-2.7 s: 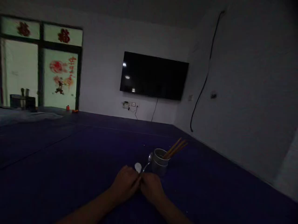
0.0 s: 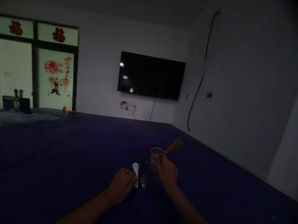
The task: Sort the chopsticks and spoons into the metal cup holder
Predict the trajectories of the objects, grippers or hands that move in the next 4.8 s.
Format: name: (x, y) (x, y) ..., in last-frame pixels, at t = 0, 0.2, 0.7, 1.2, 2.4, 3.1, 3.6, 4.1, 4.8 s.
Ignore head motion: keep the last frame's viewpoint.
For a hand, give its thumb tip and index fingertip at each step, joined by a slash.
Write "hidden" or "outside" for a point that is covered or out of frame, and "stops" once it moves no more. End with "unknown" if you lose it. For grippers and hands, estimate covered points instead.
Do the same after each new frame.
left hand: (137, 176)/(134, 186) (137, 177)/(134, 186) (137, 178)/(134, 186) (134, 180)/(132, 187) stops
right hand: (158, 156)/(159, 157) (157, 156)/(157, 158) (146, 167)/(143, 162) (134, 178)/(132, 178) (134, 178)/(132, 178) (135, 177)/(132, 178) (134, 177)/(132, 179) (136, 179)/(131, 175) (138, 179)/(132, 175)

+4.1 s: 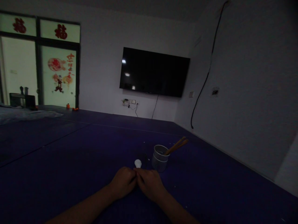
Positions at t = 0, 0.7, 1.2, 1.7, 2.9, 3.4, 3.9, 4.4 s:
white soup spoon: (138, 165) (138, 165) (138, 165) (139, 168) (143, 152) (162, 150) (162, 154) (160, 153)
left hand: (136, 178)/(135, 183) (137, 177)/(136, 182) (136, 169)/(133, 177) stops
right hand: (138, 175)/(133, 171) (140, 175)/(134, 171) (141, 169)/(143, 170) (138, 175)/(143, 179) (146, 161)/(146, 166) (159, 155)/(158, 162) (163, 152)/(164, 159) (164, 151)/(162, 157)

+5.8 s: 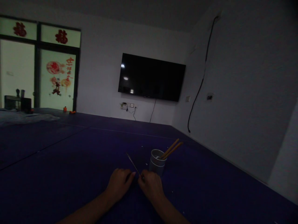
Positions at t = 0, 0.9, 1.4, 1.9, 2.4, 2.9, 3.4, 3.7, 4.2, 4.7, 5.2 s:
metal spoon: (135, 167) (141, 167) (161, 157) (161, 156) stops
left hand: (135, 173)/(133, 180) (136, 178)/(138, 163) (134, 176)/(136, 170) (135, 178)/(137, 174) (135, 178)/(137, 172) (134, 190)/(137, 186) (133, 191)/(136, 187) (133, 191)/(135, 188) (133, 191)/(136, 188) (133, 191)/(135, 189) (132, 191)/(133, 190)
right hand: (142, 176)/(142, 180) (142, 181)/(138, 178) (160, 155)/(159, 156) (158, 156)/(156, 159) (148, 169)/(147, 160) (129, 191)/(130, 191) stops

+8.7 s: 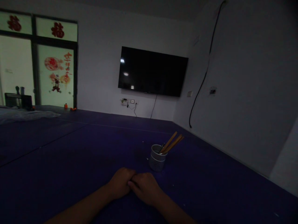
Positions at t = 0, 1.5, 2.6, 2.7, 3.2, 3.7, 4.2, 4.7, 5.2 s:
metal cup holder: (157, 158) (157, 158) (157, 158) (157, 158) (157, 158) (158, 155) (156, 156) (138, 161) (120, 151)
bunch of wooden chopsticks: (171, 143) (171, 143) (171, 143) (171, 143) (171, 143) (171, 143) (171, 144) (152, 142) (131, 136)
white soup spoon: (161, 154) (161, 154) (161, 154) (161, 154) (161, 154) (155, 156) (150, 157) (143, 160) (126, 150)
left hand: (131, 185)/(134, 185) (132, 186)/(134, 185) (132, 185)/(135, 184) (132, 185)/(135, 185) (133, 177)/(133, 181) (135, 174)/(133, 180) (135, 173)/(133, 179) (140, 174)/(132, 151) (124, 154)/(113, 143)
right hand: (129, 184)/(131, 187) (129, 184)/(131, 186) (129, 185)/(131, 187) (129, 185)/(131, 187) (133, 176)/(134, 180) (154, 158)/(157, 151) (155, 156)/(157, 156) (141, 167)/(141, 165) (138, 171)/(135, 162)

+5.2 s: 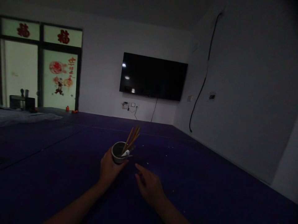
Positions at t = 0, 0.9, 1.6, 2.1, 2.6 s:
metal cup holder: (120, 155) (98, 149) (97, 151) stops
bunch of wooden chopsticks: (131, 140) (100, 133) (101, 131) stops
white soup spoon: (126, 154) (104, 141) stops
left hand: (124, 158)/(113, 146) (106, 148)/(91, 144) unknown
right hand: (138, 176)/(134, 166) (134, 179)/(130, 176) (134, 181)/(130, 179) stops

